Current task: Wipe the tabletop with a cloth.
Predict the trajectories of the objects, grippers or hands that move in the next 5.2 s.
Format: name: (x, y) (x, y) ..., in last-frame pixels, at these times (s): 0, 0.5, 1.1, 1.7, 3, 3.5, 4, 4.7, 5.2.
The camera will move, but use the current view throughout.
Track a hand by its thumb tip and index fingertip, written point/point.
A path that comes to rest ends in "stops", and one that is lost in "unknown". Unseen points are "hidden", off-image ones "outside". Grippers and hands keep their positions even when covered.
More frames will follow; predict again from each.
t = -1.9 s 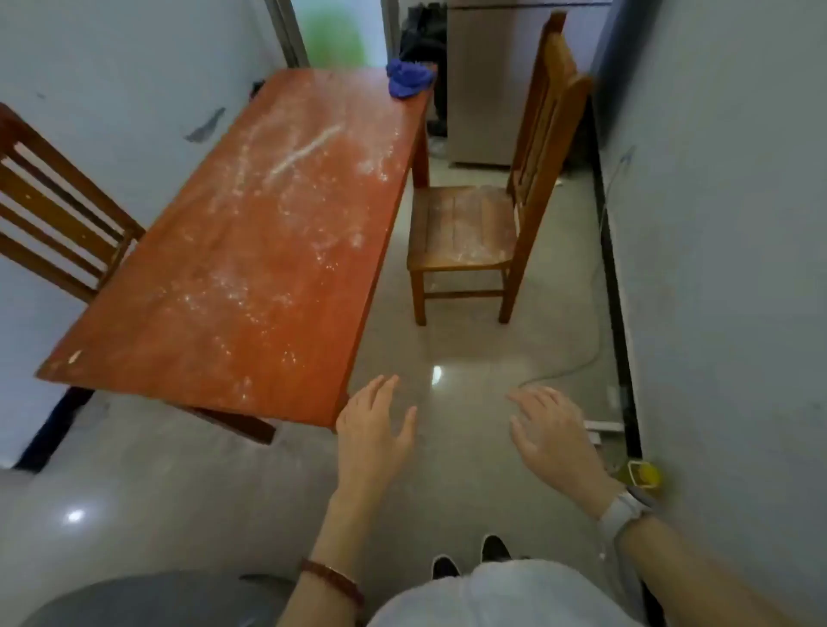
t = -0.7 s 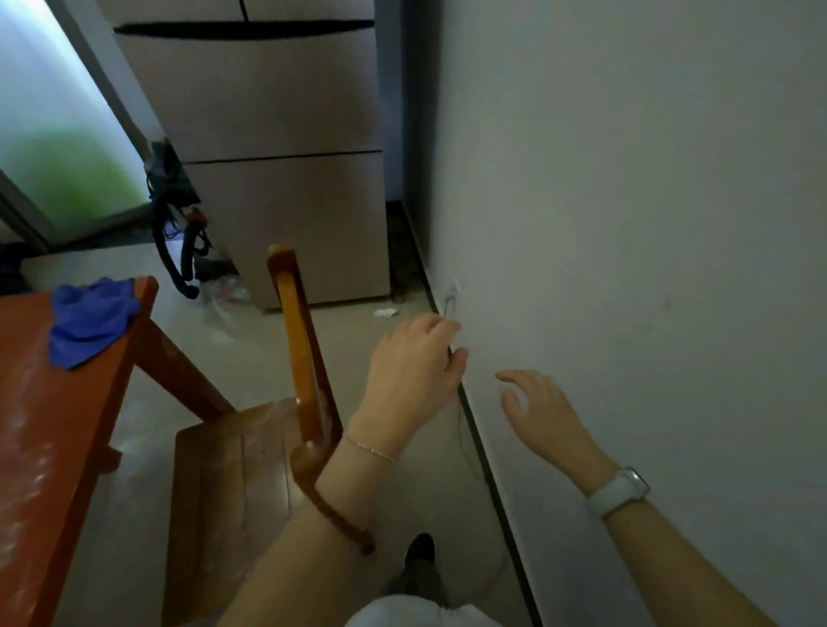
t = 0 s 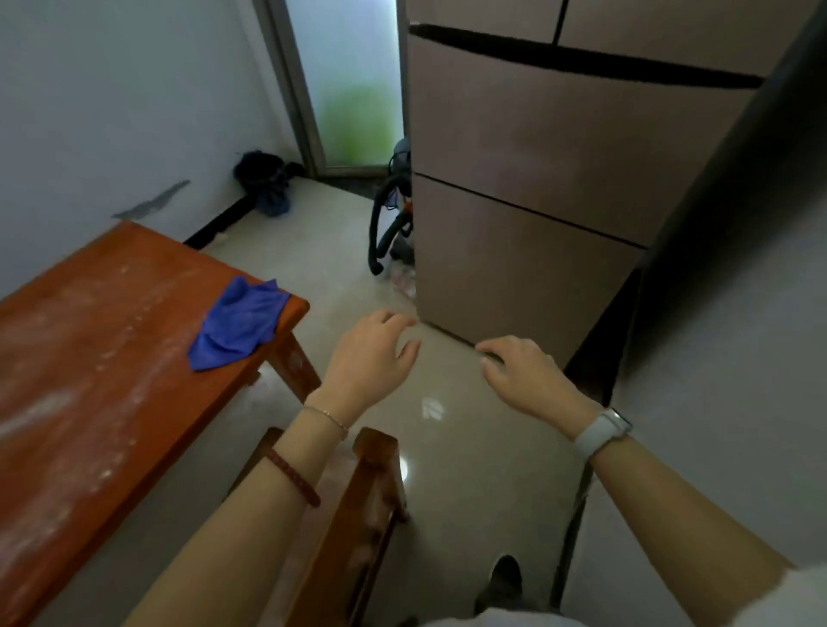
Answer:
blue cloth: (238, 322) (238, 322) (238, 322) (233, 304) (172, 268) (190, 287) (272, 362) (249, 330) (263, 333)
left hand: (421, 335)/(417, 311) (395, 276)/(383, 263) (263, 289)/(234, 291) (185, 276)/(183, 270) (199, 342)/(179, 371) (200, 356)/(183, 373) (176, 390)/(154, 400) (189, 395)/(159, 415) (195, 397)/(165, 414)
right hand: (482, 354)/(477, 340) (442, 277)/(430, 270) (310, 256)/(301, 265) (212, 278)/(209, 282) (177, 270)/(168, 272) (189, 267)/(173, 275) (269, 336)/(246, 346) (244, 308)/(223, 316) (253, 313)/(237, 321)

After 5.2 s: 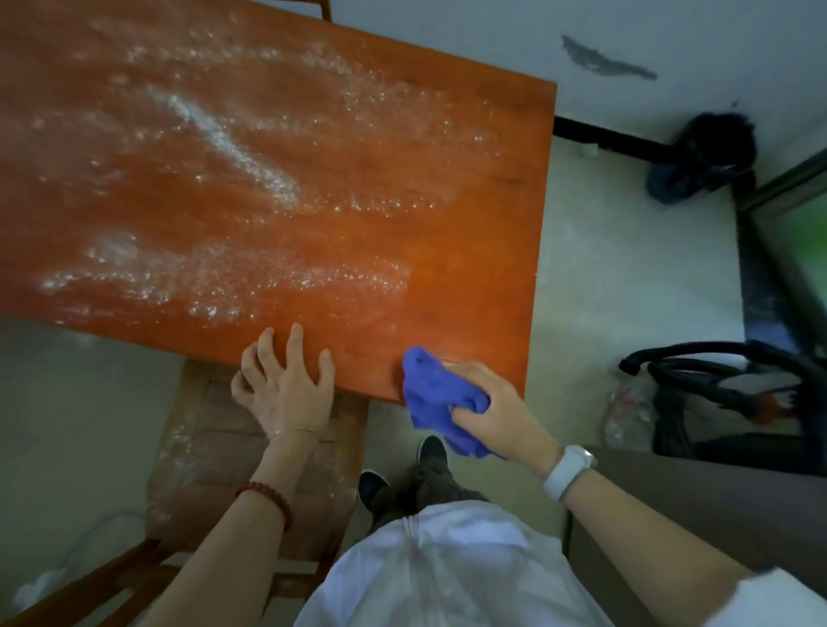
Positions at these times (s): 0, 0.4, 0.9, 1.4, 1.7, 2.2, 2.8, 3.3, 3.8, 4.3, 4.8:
blue cloth: (439, 398) (485, 182) (333, 289) (307, 272) (308, 324) (311, 457) (366, 186) (202, 367) (327, 102) (162, 305) (157, 441)
left hand: (324, 357)/(296, 330) (307, 338)/(281, 322) (219, 326)/(201, 310) (207, 326)/(200, 312) (200, 330)/(174, 312) (202, 342)/(174, 312) (181, 326)/(138, 304) (132, 346)/(131, 323) (126, 310)/(82, 302) (44, 317)/(34, 309) (38, 365)/(6, 352)
right hand: (453, 404)/(434, 378) (477, 196)/(492, 168) (343, 296)/(318, 278) (311, 288)/(296, 263) (321, 323)/(300, 319) (326, 449)/(302, 442) (367, 192)/(364, 179) (211, 372)/(185, 366) (326, 113)/(325, 109) (178, 300)/(147, 294) (168, 431)/(150, 440)

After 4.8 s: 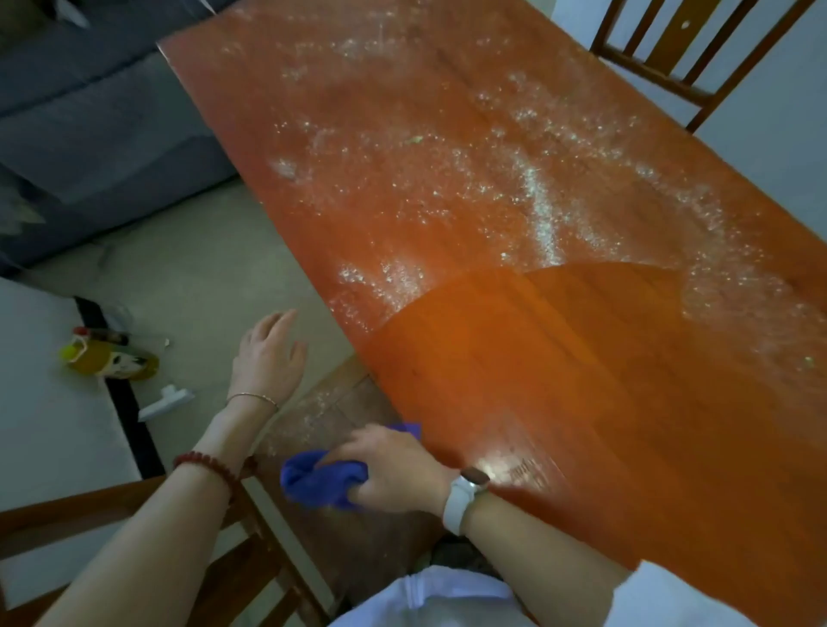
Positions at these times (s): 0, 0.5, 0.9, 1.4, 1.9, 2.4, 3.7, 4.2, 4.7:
blue cloth: (329, 476) (362, 499) outside (163, 550) outside (137, 271) (426, 354) (406, 356) (388, 358)
left hand: (300, 337)/(289, 308) (299, 433)/(302, 401) (203, 562)/(234, 489) (115, 527)/(169, 427) outside (140, 239)/(162, 241) (409, 219)/(438, 200) (430, 227)/(462, 197) (430, 222)/(463, 192)
right hand: (343, 480)/(325, 465) (361, 522)/(363, 481) outside (146, 558)/(162, 517) outside (115, 266)/(177, 249) (450, 345)/(473, 350) unknown

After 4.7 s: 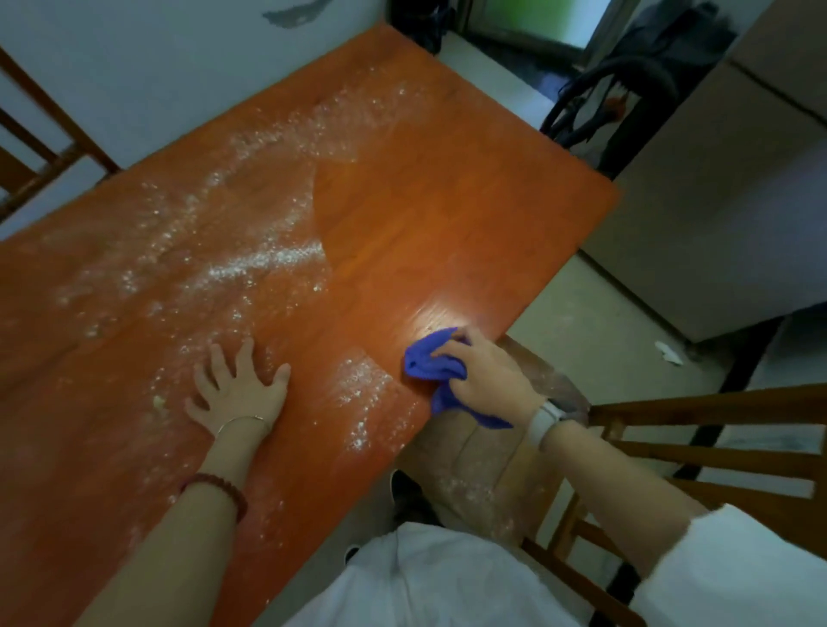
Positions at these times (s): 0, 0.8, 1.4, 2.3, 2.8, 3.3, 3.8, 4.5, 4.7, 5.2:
blue cloth: (442, 368) (339, 210) (287, 219) (365, 565) (301, 545) (304, 413) (271, 453) (286, 320) (190, 465) (174, 494)
left hand: (277, 366)/(236, 337) (254, 355)/(216, 334) (253, 355)/(217, 338) (249, 528)/(221, 497) (203, 556)/(188, 517) outside/(94, 600) outside (108, 568)/(71, 548) (55, 603)/(41, 577) outside
right hand: (454, 374)/(434, 356) (334, 221)/(338, 185) (290, 214)/(271, 203) (380, 540)/(343, 557) (333, 539)/(298, 544) (307, 436)/(298, 406) (280, 451)/(259, 423) (283, 322)/(283, 295) (200, 488)/(172, 469) (184, 523)/(167, 499)

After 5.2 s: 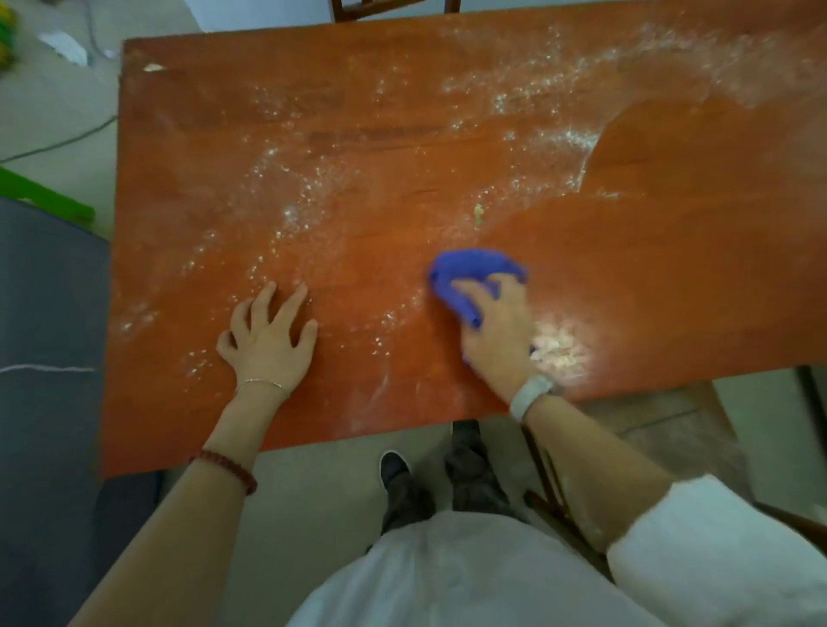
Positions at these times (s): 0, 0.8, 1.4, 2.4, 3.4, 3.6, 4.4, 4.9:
blue cloth: (473, 284) (407, 383) (667, 167) (397, 257) (165, 502) (198, 482) (72, 540) (310, 347)
left hand: (312, 319)/(303, 286) (304, 319)/(301, 291) (435, 212)/(418, 187) (279, 312)/(267, 281) (142, 408)/(123, 371) (91, 413)/(102, 385) (23, 524)/(53, 514) (178, 368)/(178, 351)
right hand: (470, 311)/(460, 285) (413, 388)/(398, 363) (664, 165)/(682, 147) (383, 279)/(377, 258) (178, 510)/(157, 499) (187, 460)/(163, 447) outside/(66, 490) (303, 348)/(319, 291)

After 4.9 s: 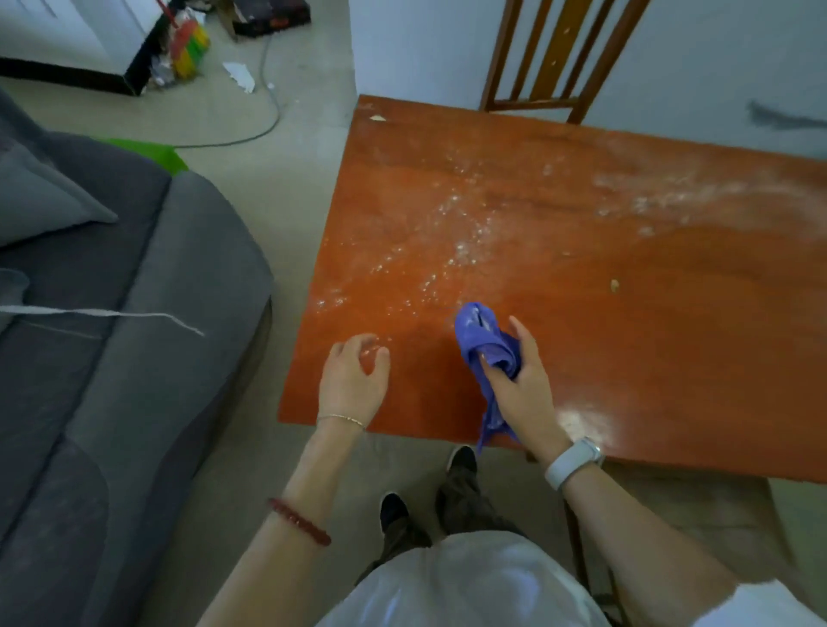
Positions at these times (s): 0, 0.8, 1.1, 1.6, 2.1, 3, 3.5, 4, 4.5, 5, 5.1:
blue cloth: (486, 356) (665, 226) (532, 242) (528, 231) (331, 361) (350, 377) (383, 395) (372, 288) (375, 270) (371, 105) (353, 63)
left hand: (382, 345)/(375, 332) (479, 275)/(467, 252) (472, 269)/(466, 247) (355, 277)/(335, 252) (320, 297)/(313, 264) (318, 296)/(315, 263) (294, 273)/(312, 249) (331, 189)/(350, 176) (388, 147)/(409, 133) (414, 86)/(426, 100) (423, 79)/(435, 94)
right hand: (482, 355)/(504, 313) (657, 235)/(685, 215) (536, 256)/(528, 228) (522, 242)/(528, 226) (332, 375)/(326, 341) (353, 381)/(359, 353) (368, 392)/(411, 397) (347, 282)/(383, 286) (366, 265)/(397, 277) (359, 103)/(389, 109) (345, 69)/(368, 69)

